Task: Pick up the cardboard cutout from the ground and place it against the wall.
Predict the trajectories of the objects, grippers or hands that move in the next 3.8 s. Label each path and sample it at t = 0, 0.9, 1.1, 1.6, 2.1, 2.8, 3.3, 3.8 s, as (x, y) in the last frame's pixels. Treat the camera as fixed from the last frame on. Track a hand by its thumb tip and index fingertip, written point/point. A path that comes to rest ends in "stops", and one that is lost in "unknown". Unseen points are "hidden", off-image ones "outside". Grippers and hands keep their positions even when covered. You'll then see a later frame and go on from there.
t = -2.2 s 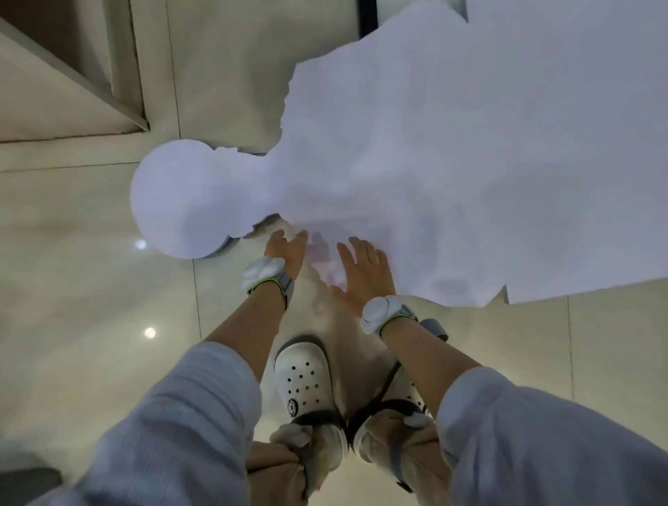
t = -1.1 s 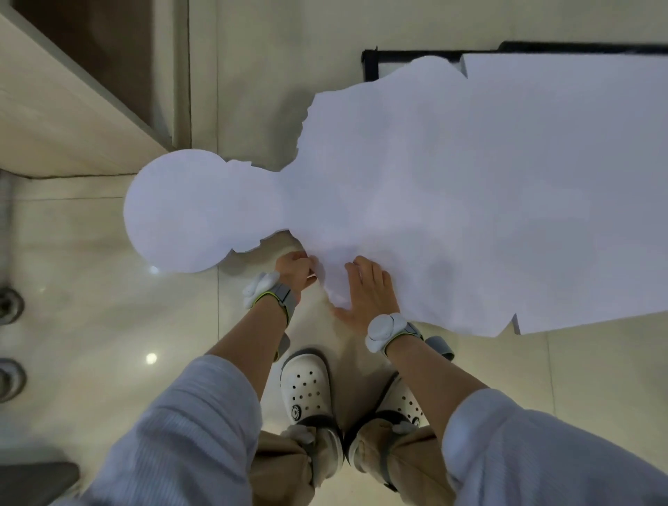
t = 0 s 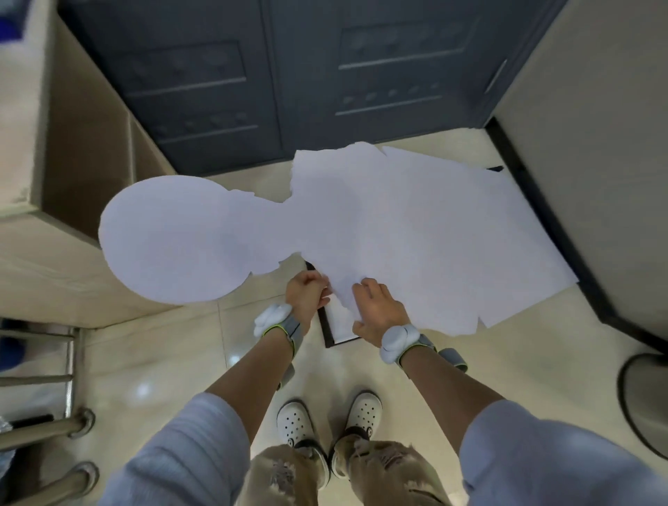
police officer cardboard cutout: (407, 235) outside outside outside outside outside outside outside
left hand: (325, 279)/(325, 278) outside outside outside outside outside outside outside
right hand: (361, 319)/(357, 288) outside outside outside outside outside outside outside

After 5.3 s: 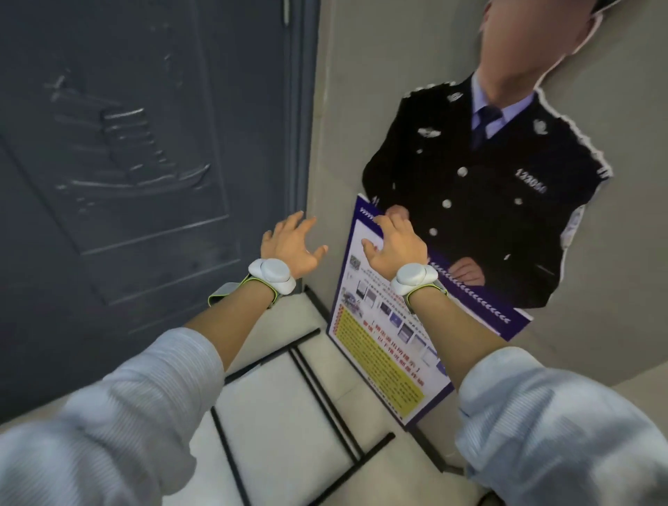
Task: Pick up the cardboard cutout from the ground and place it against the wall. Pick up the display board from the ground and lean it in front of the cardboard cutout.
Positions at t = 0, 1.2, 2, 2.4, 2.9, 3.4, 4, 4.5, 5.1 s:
black-framed display board: (250, 438) (250, 438) (250, 438) (250, 438) (248, 443) (243, 440) (230, 438) (235, 417) (247, 375)
left hand: (326, 246)/(314, 216) outside outside outside outside outside outside outside (152, 490)/(137, 486)
right hand: (366, 239)/(378, 218) outside outside outside outside outside outside outside outside

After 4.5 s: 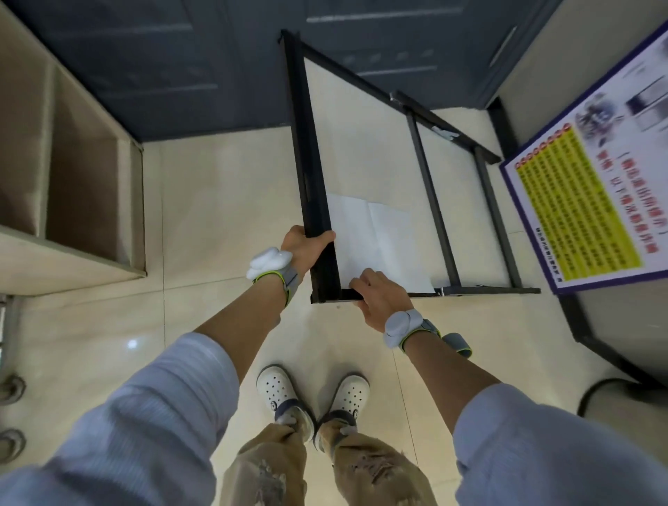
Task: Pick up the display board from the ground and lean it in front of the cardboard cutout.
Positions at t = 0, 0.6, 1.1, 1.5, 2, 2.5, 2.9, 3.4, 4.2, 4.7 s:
black-framed display board: (412, 198) (474, 140) (565, 83) outside outside outside outside outside outside outside
left hand: (335, 232)/(316, 233) (500, 155)/(447, 159) outside/(664, 75) outside outside outside outside outside outside outside
right hand: (367, 310)/(359, 298) (485, 268)/(492, 248) (665, 209)/outside outside outside outside outside outside outside outside

